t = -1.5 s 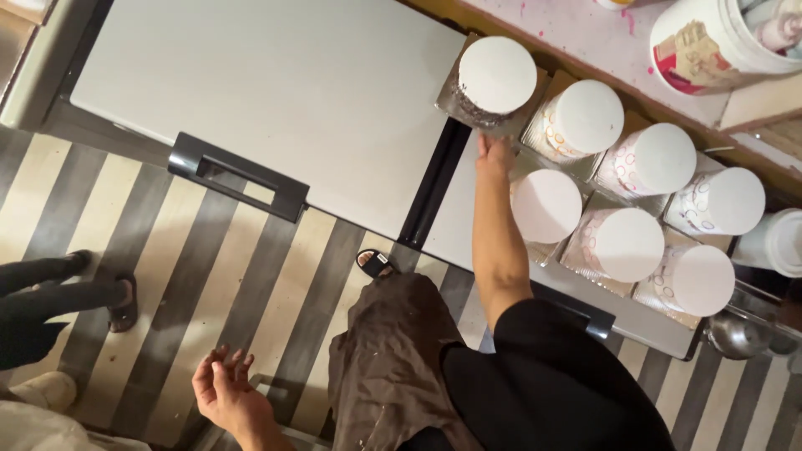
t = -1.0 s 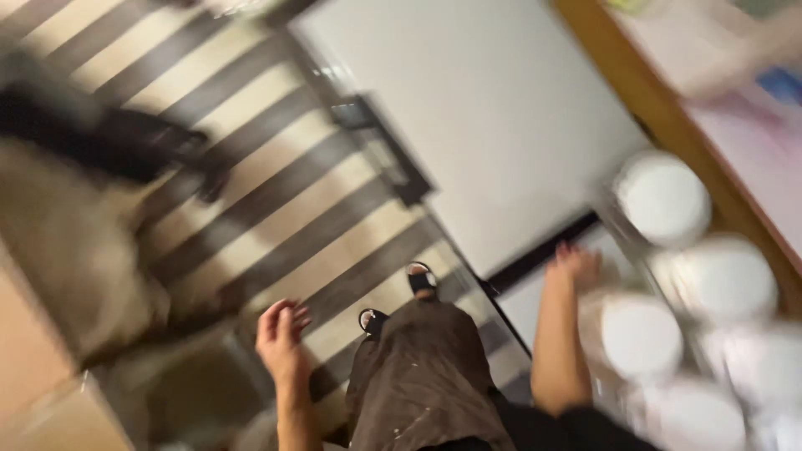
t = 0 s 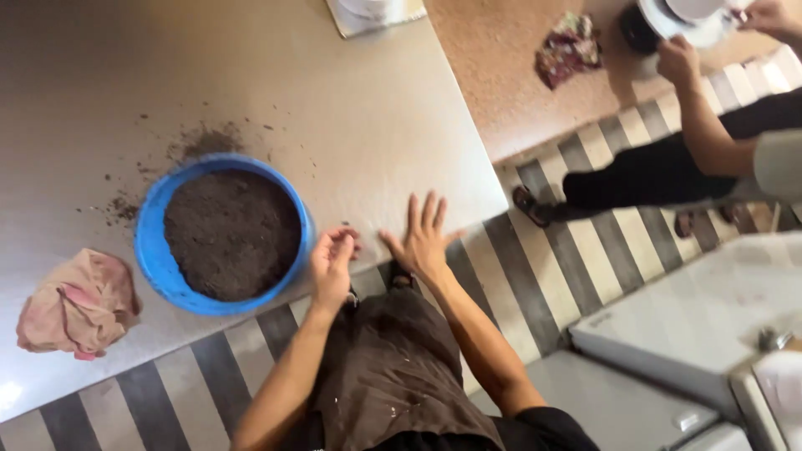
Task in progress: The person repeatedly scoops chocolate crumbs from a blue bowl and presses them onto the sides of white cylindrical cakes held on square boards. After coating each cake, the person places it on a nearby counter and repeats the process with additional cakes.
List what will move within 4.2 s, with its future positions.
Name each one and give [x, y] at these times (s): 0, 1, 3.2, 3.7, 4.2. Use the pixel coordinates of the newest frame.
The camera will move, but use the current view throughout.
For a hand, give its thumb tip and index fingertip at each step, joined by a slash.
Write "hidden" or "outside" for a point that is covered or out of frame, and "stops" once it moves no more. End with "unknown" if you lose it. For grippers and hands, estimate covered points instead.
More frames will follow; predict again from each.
white cylindrical cake on square foil board: [375, 9] [375, 9] [497, 182] [477, 184] [454, 187]
blue bowl of chocolate crumbs: [224, 234] [224, 234] [224, 234] [325, 255] [286, 272]
crumpled pink cloth: [79, 304] [79, 304] [47, 365] [90, 367] [90, 367]
left hand: [350, 239]/[353, 233] [373, 149]/[356, 140] [137, 295]/[90, 290] [286, 256]/[285, 263] [333, 231]/[308, 210]
right hand: [390, 232]/[424, 198] [411, 96]/[421, 65] [539, 324]/[537, 284] unknown

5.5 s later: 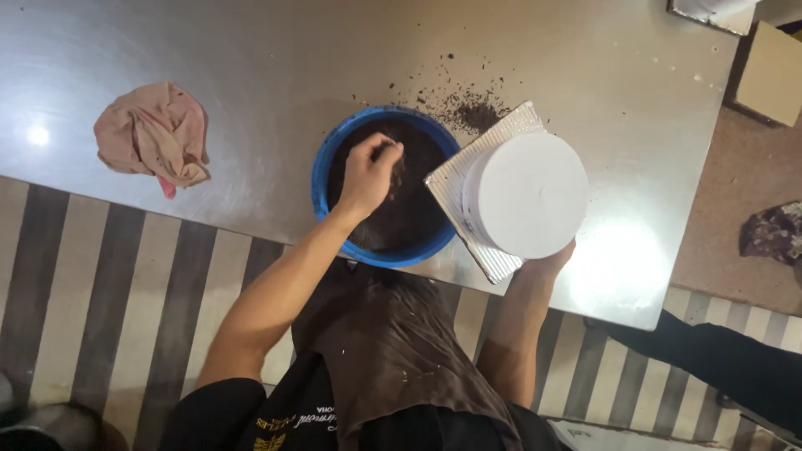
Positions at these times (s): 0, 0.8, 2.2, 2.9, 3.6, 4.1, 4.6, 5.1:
white cylindrical cake on square foil board: [523, 193] [484, 155] [482, 196] [556, 195] [518, 187] [514, 170] [519, 146] [524, 143]
left hand: [405, 151]/[402, 159] [388, 182]/[373, 131] [410, 149]/[448, 155] [442, 238]/[428, 203] [416, 115]/[436, 112] [441, 160]/[450, 125] [418, 173]/[402, 132] [414, 187]/[418, 141]
right hand: [576, 226]/[567, 204] [548, 190]/[528, 151] [578, 212]/[526, 198] [596, 225]/[582, 184] [552, 215]/[543, 191] [541, 207]/[531, 180] [553, 185]/[541, 150] [572, 171]/[555, 135]

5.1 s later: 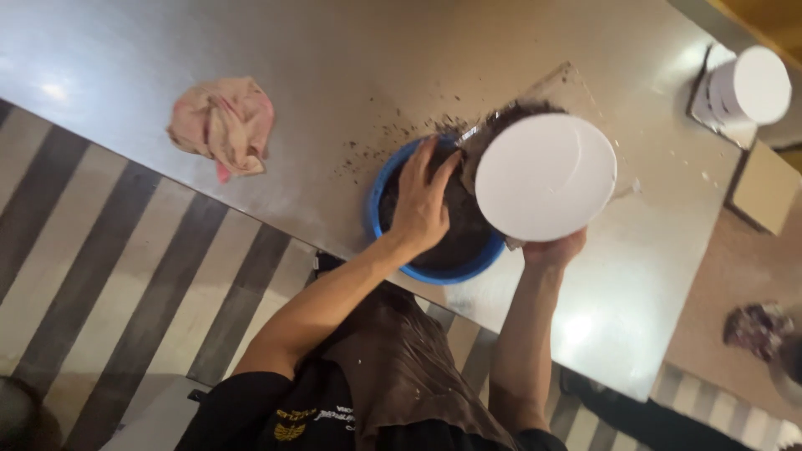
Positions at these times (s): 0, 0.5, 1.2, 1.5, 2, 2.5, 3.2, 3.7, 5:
white cylindrical cake on square foil board: [543, 174] [552, 179] [483, 206] [518, 233] [542, 242] [536, 220] [531, 166] [534, 160] [498, 209]
left hand: [437, 198]/[451, 153] [453, 200]/[460, 159] [426, 155]/[459, 165] [440, 159]/[466, 172] [438, 216]/[425, 197] [471, 143]/[486, 141] [467, 209]/[448, 154] [429, 181]/[445, 137] [434, 159]/[447, 164]
right hand: [584, 205]/[571, 171] [594, 201]/[578, 165] [569, 217]/[529, 200] [566, 235]/[549, 216] [582, 253]/[572, 231] [565, 244]/[557, 218] [563, 219]/[548, 188] [588, 195]/[572, 160] [559, 211]/[537, 195]

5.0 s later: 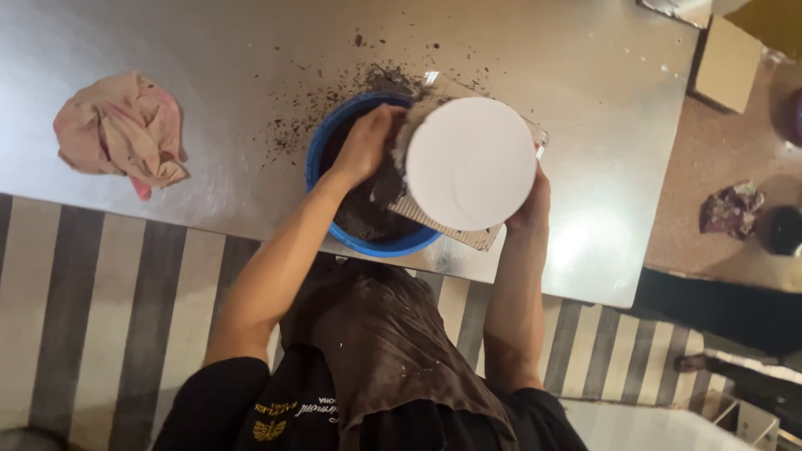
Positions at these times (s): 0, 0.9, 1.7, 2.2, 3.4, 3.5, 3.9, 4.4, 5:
white cylindrical cake on square foil board: [469, 163] [491, 157] [482, 116] [475, 116] [419, 123] [397, 116] [342, 100] [331, 109] [374, 124]
left hand: [390, 121]/[407, 123] [390, 88]/[415, 85] [411, 177]/[378, 122] [371, 141]/[383, 94] [336, 86]/[380, 86] [312, 75]/[358, 79] [259, 39]/[297, 42] [267, 51]/[298, 58] [296, 61]/[347, 78]
right hand: [533, 154]/[509, 140] [535, 180]/[521, 155] [532, 173]/[511, 140] [553, 146]/[527, 111] [472, 161]/[461, 142] [469, 161]/[478, 146] [421, 166]/[431, 144] [441, 162]/[449, 147] [452, 120]/[424, 114]

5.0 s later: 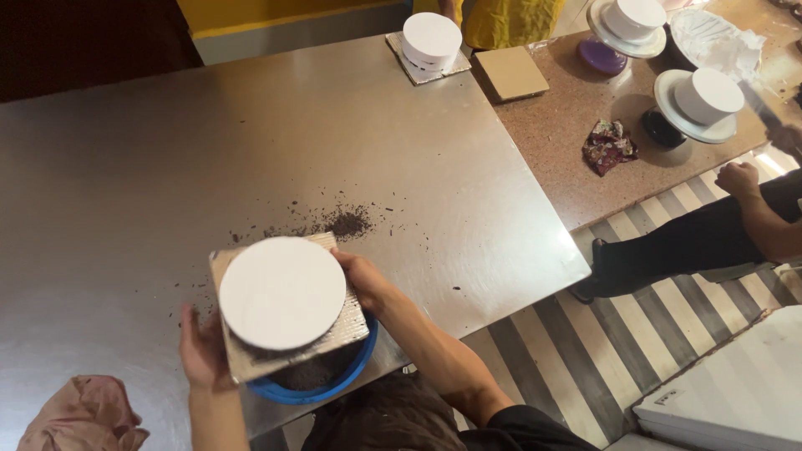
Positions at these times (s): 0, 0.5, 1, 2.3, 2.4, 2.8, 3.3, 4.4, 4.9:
white cylindrical cake on square foil board: [283, 297] [261, 282] [239, 289] [237, 295] [237, 297] [271, 315] [283, 268] [250, 285] [251, 289]
left hand: [186, 310]/[237, 287] [175, 323]/[200, 283] [140, 325]/[170, 285] [141, 319]/[177, 287] [142, 318]/[176, 288] [188, 303]/[213, 290] [174, 345]/[223, 294] [155, 325]/[181, 283] [157, 327]/[183, 288]
right hand: [334, 250]/[315, 261] [337, 267]/[316, 269] [327, 290]/[329, 272] [333, 292]/[333, 270] [336, 285]/[338, 267] [335, 251]/[313, 274] [350, 253]/[323, 259] [331, 281]/[328, 261] [338, 279]/[338, 261]

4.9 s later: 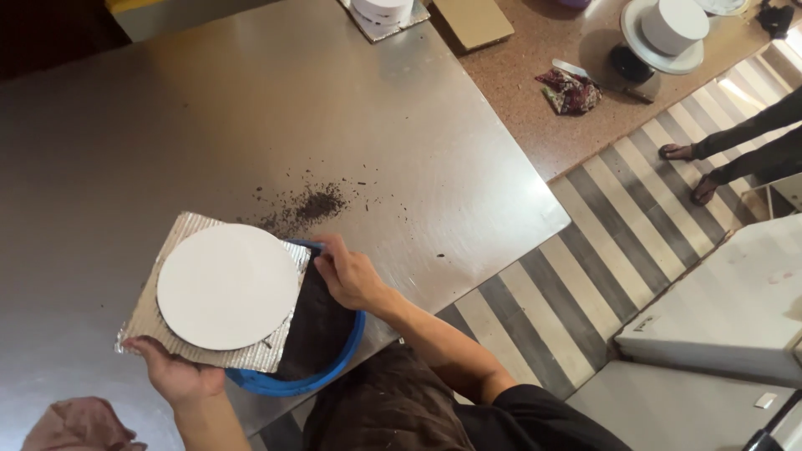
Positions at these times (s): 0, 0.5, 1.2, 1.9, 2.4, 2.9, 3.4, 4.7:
white cylindrical cake on square foil board: [227, 288] [233, 288] [241, 283] [197, 326] [205, 318] [226, 312] [433, 297] outside
left hand: [129, 341]/[152, 296] [133, 331]/[160, 291] [179, 372]/[202, 323] [109, 400]/[131, 352] [98, 374]/[122, 330] [166, 337]/[187, 309] [407, 250]/[431, 256] [658, 295]/[650, 312]
right hand: [318, 266]/[315, 248] [331, 245]/[332, 230] [316, 282]/[300, 281] [283, 287]/[271, 269] [289, 281]/[277, 258] [342, 278]/[351, 279] [536, 326]/[512, 319] outside

